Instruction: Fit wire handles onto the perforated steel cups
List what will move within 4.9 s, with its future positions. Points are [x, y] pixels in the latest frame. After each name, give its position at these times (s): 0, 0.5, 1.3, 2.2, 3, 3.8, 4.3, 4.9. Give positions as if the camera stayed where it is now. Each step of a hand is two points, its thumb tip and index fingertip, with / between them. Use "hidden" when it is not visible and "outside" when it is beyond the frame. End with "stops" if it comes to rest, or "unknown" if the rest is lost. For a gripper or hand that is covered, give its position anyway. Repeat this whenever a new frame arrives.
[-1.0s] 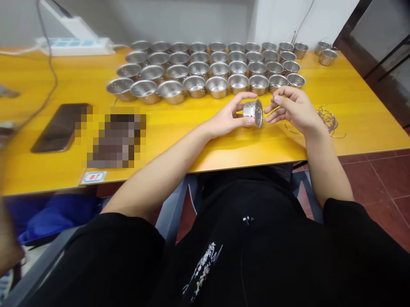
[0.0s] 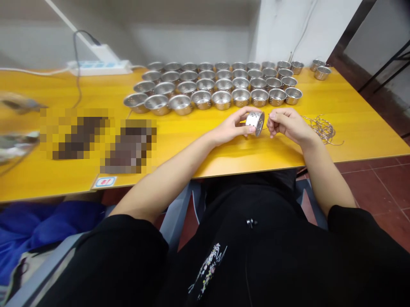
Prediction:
perforated steel cup: [255, 124] [255, 122] [255, 126] [256, 130] [252, 129] [250, 124] [248, 119] [247, 119]
curved wire handle: [268, 125] [267, 126] [264, 131] hidden hidden hidden [257, 130] [256, 133]
left hand: [255, 132]/[260, 113] [254, 134]/[259, 113] [256, 140]/[259, 118] [260, 148]/[266, 121] [261, 145]/[263, 120] [258, 142]/[260, 117] [258, 137]/[257, 110] [257, 131]/[258, 111]
right hand: [266, 113]/[272, 126] [262, 113]/[270, 126] [255, 121]/[266, 136] [258, 129]/[273, 139] [254, 128]/[260, 138] [254, 124]/[261, 137] [252, 127]/[259, 138] [251, 130]/[256, 137]

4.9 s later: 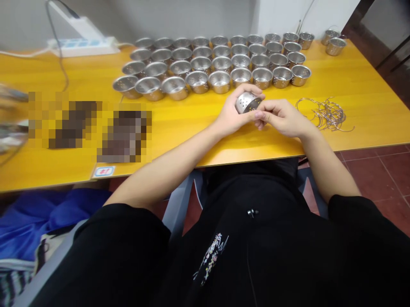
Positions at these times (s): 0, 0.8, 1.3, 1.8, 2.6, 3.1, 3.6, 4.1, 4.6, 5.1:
left hand: [259, 118]/[260, 95] [257, 113]/[262, 94] [259, 114]/[262, 96] [260, 117]/[258, 99] [261, 119]/[259, 101] [263, 115]/[258, 103] stops
right hand: [252, 116]/[257, 124] [248, 121]/[252, 126] [248, 123]/[254, 128] [251, 122]/[253, 129] [252, 124]/[253, 129] [251, 122]/[256, 126] [249, 123]/[252, 122] [251, 126]/[255, 125] stops

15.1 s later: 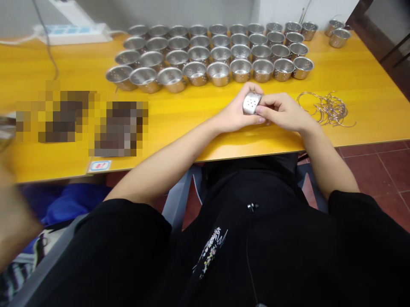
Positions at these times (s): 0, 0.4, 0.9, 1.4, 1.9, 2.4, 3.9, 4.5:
perforated steel cup: [252, 103] [253, 104] [251, 102] [249, 95] [251, 100] [251, 101] stops
curved wire handle: hidden hidden hidden [261, 108] [260, 114] [259, 117] hidden hidden
left hand: [260, 124]/[261, 97] [263, 126]/[261, 98] [262, 122]/[258, 95] [261, 112]/[258, 86] [261, 112]/[262, 91] [262, 114]/[261, 94] [263, 115]/[262, 99] [265, 114]/[261, 101]
right hand: [250, 112]/[264, 119] [248, 114]/[263, 122] [251, 111]/[262, 120] [257, 105]/[259, 115] [249, 115]/[257, 119] [250, 122]/[254, 123] stops

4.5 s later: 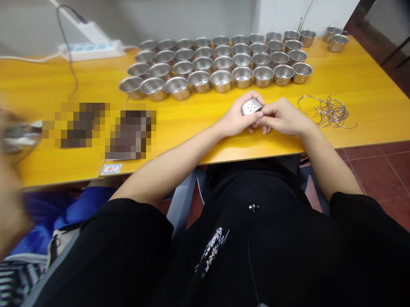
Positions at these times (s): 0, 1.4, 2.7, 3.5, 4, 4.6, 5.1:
left hand: [266, 117]/[262, 105] [266, 122]/[267, 103] [261, 111]/[261, 101] [262, 113]/[266, 95] [263, 119]/[263, 102] [259, 113]/[263, 98] [264, 117]/[262, 101]
right hand: [252, 124]/[254, 129] [255, 115]/[264, 125] [251, 117]/[258, 126] [250, 120]/[250, 123] [253, 126]/[252, 129] [251, 125]/[250, 129] [253, 128]/[252, 132]

